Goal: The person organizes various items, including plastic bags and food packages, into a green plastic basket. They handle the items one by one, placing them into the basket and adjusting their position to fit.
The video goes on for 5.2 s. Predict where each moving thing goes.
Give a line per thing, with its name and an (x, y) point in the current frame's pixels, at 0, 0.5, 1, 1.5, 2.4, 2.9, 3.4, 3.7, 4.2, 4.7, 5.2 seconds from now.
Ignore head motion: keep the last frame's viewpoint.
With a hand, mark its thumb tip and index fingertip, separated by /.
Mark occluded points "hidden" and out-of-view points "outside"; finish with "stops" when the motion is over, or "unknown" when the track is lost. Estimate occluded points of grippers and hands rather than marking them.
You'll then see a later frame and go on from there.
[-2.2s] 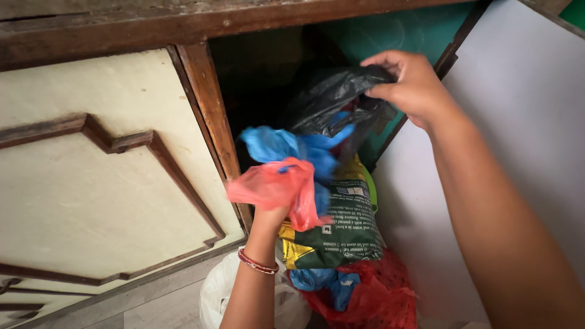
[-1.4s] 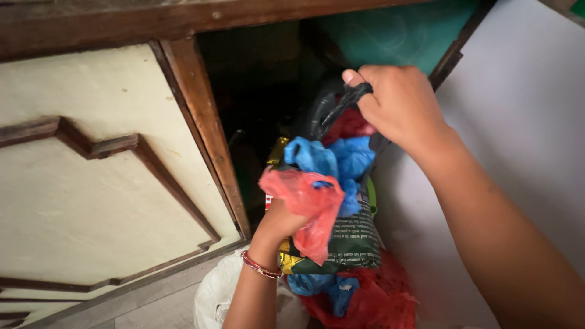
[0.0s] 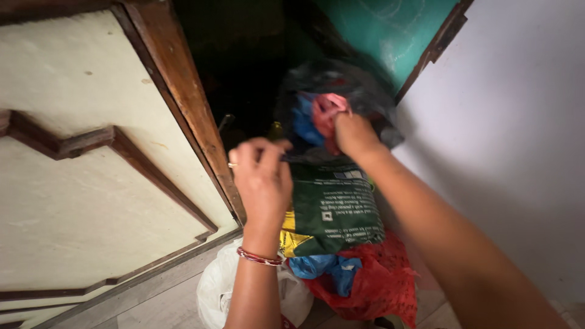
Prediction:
black plastic bag: (340, 105) (335, 113) (290, 87) (289, 124) (309, 136) (343, 146) (357, 141) (353, 152) (354, 139) (337, 166) (333, 161)
bunch of small red and blue plastic bags: (320, 117) (318, 104) (277, 77) (314, 147) (354, 170) (362, 196) (326, 160) (318, 168) (341, 168) (330, 160) hidden
yellow and green rice bag: (329, 212) (323, 211) (349, 111) (312, 83) (303, 108) stops
left hand: (279, 158)/(286, 149) (257, 145)/(272, 120) (304, 159)/(293, 134) (292, 168)/(281, 156) (338, 169)/(322, 143) (326, 193)/(309, 160) (305, 176)/(307, 161) (304, 171)/(312, 163) (348, 189)/(311, 134) (306, 190)/(304, 164) (306, 185)/(304, 170)
right hand: (332, 130)/(329, 110) (351, 229)/(339, 186) (387, 127)/(385, 105) (331, 122)/(338, 99) (353, 123)/(351, 113) (350, 142)/(352, 134) (334, 184)/(322, 169) (324, 168)/(317, 159) (338, 161)/(334, 144) (361, 150)/(347, 131) (304, 206)/(295, 170)

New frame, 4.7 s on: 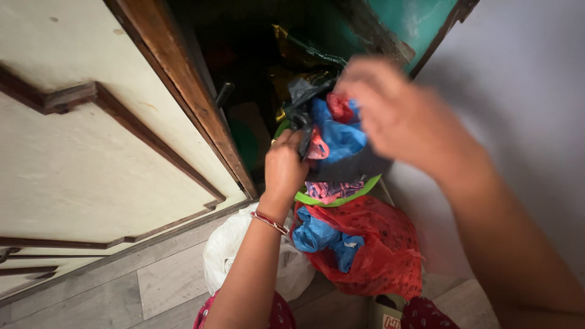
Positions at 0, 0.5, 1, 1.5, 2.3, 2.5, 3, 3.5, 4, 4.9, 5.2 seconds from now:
black plastic bag: (340, 137) (339, 133) (339, 153) (338, 153) (326, 154) (360, 133) (338, 199) (382, 152) (381, 150) (444, 195) (394, 216)
large red plastic bag: (366, 247) (366, 247) (366, 247) (366, 247) (366, 247) (366, 247) (376, 260) (376, 243) (377, 220) (348, 231) (343, 245)
left hand: (309, 162)/(308, 135) (311, 158)/(309, 142) (331, 177)/(329, 137) (321, 158)/(315, 150) (284, 151)/(300, 146) (301, 204)/(305, 192) (318, 214)/(320, 201) (340, 159)/(346, 159) (338, 156)/(346, 151) (323, 207)/(331, 211) (313, 216)/(320, 214)
right hand: (364, 118)/(349, 96) (304, 177)/(296, 139) (333, 143)/(333, 140) (336, 173)/(341, 140) (334, 156)/(340, 127) (368, 121)/(372, 120) (354, 180)/(342, 185) (406, 153)/(389, 154) (404, 142)/(391, 139) (452, 214)/(468, 207) (405, 224)/(416, 212)

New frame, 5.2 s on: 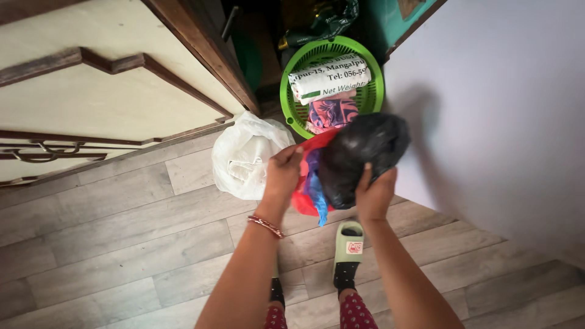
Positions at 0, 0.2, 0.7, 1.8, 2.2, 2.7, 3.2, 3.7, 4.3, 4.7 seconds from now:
black plastic bag: (361, 157) (353, 156) (327, 173) (364, 159) (322, 164) (325, 179) (319, 172) (360, 185) (339, 171) (338, 150)
large red plastic bag: (313, 174) (303, 176) (347, 168) (306, 178) (306, 165) (271, 193) (326, 139) (343, 197) (338, 174) (342, 165)
left hand: (300, 150)/(306, 149) (294, 154)/(299, 153) (302, 167)/(281, 150) (290, 194)/(271, 187) (277, 168)/(279, 169) (314, 164)/(312, 157) (284, 164)/(288, 164) (328, 193)/(330, 187) (325, 164)/(322, 162) (322, 174)/(292, 148)
right hand: (367, 164)/(378, 157) (357, 172)/(366, 162) (330, 190)/(335, 182) (356, 175)/(360, 174) (338, 185)/(331, 177) (337, 192)/(332, 185) (321, 193)/(320, 172) (312, 193)/(311, 186) (317, 197)/(306, 188) (324, 182)/(315, 174)

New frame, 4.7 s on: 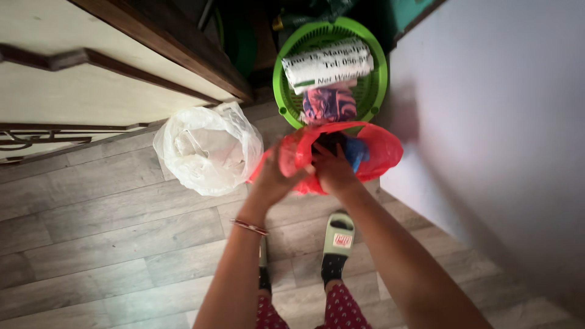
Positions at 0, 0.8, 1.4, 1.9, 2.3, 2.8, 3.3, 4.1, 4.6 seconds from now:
black plastic bag: (329, 144) (328, 138) (341, 140) (317, 170) stops
yellow and green rice bag: (306, 13) (306, 13) (306, 13) (306, 13) outside (320, 22) (347, 52) (310, 71) (308, 108)
large red plastic bag: (334, 160) (335, 133) (335, 142) (330, 151) (326, 154) (311, 192) stops
left hand: (309, 170)/(280, 139) (322, 165)/(313, 154) (340, 150)/(325, 114) (333, 145)/(325, 127) (338, 163)/(329, 140) (286, 80)/(273, 69) (279, 110)/(273, 83) (299, 76)/(295, 63) (303, 113)/(307, 71)
right hand: (316, 176)/(307, 166) (320, 167)/(305, 160) (321, 167)/(311, 154) (341, 120)/(341, 113) outside (366, 64)/(374, 50) (400, 50)/(402, 52) (322, 122)/(306, 103) (312, 125)/(328, 56)

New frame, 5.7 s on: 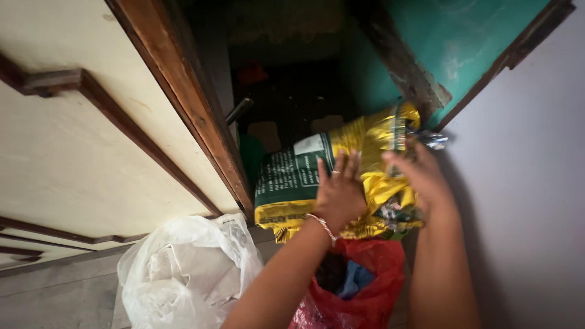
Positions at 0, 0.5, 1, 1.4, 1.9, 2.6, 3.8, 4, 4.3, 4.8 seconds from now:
yellow and green rice bag: (343, 174) (333, 176) (320, 181) (333, 185) (355, 170) (346, 170) (328, 178) (332, 191) (322, 192) (343, 163)
left hand: (365, 186)/(356, 162) (332, 195)/(330, 192) (289, 190)/(287, 185) (296, 204)/(284, 181) (323, 200)/(301, 178) (372, 195)/(359, 165) (331, 181)/(341, 171) (325, 188)/(338, 162) (307, 181)/(320, 164) (341, 170)/(313, 131)
right hand: (384, 161)/(394, 143) (379, 171)/(382, 146) (357, 173)/(364, 148) (361, 165)/(374, 160) (380, 159)/(390, 154) (372, 160)/(394, 165) (377, 159)/(340, 150) (375, 177)/(331, 167) (361, 184)/(332, 170) (362, 169)/(357, 147)

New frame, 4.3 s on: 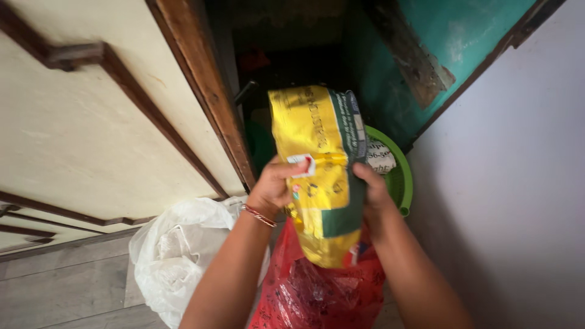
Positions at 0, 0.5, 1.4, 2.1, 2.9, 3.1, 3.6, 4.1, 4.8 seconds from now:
yellow and green rice bag: (322, 169) (341, 139) (320, 115) (313, 148) (280, 139) (277, 143) (250, 112) (263, 132) (272, 145)
large red plastic bag: (318, 283) (318, 283) (320, 301) (334, 313) stops
folded pink and purple bag: hidden hidden (343, 222) (336, 220) (304, 175) (304, 180) (296, 160) (299, 179) (297, 181)
folded white printed sack: (379, 157) (379, 157) (379, 157) (379, 157) (379, 157) (379, 157) (366, 156) (385, 137) (347, 139)
left hand: (307, 160)/(319, 145) (340, 147)/(312, 113) (333, 124)/(276, 90) (324, 165)/(279, 145) (306, 158)/(282, 158) (294, 169)/(298, 154) (293, 160)/(282, 141) (296, 174)/(279, 156) (307, 178)/(279, 174)
right hand: (359, 162)/(331, 152) (359, 147)/(355, 127) (313, 302)/(290, 257) (340, 226)/(342, 196) (316, 219)/(313, 163) (312, 224)/(308, 169) (342, 181)/(343, 148) (380, 134)/(400, 126) (342, 153)/(375, 135)

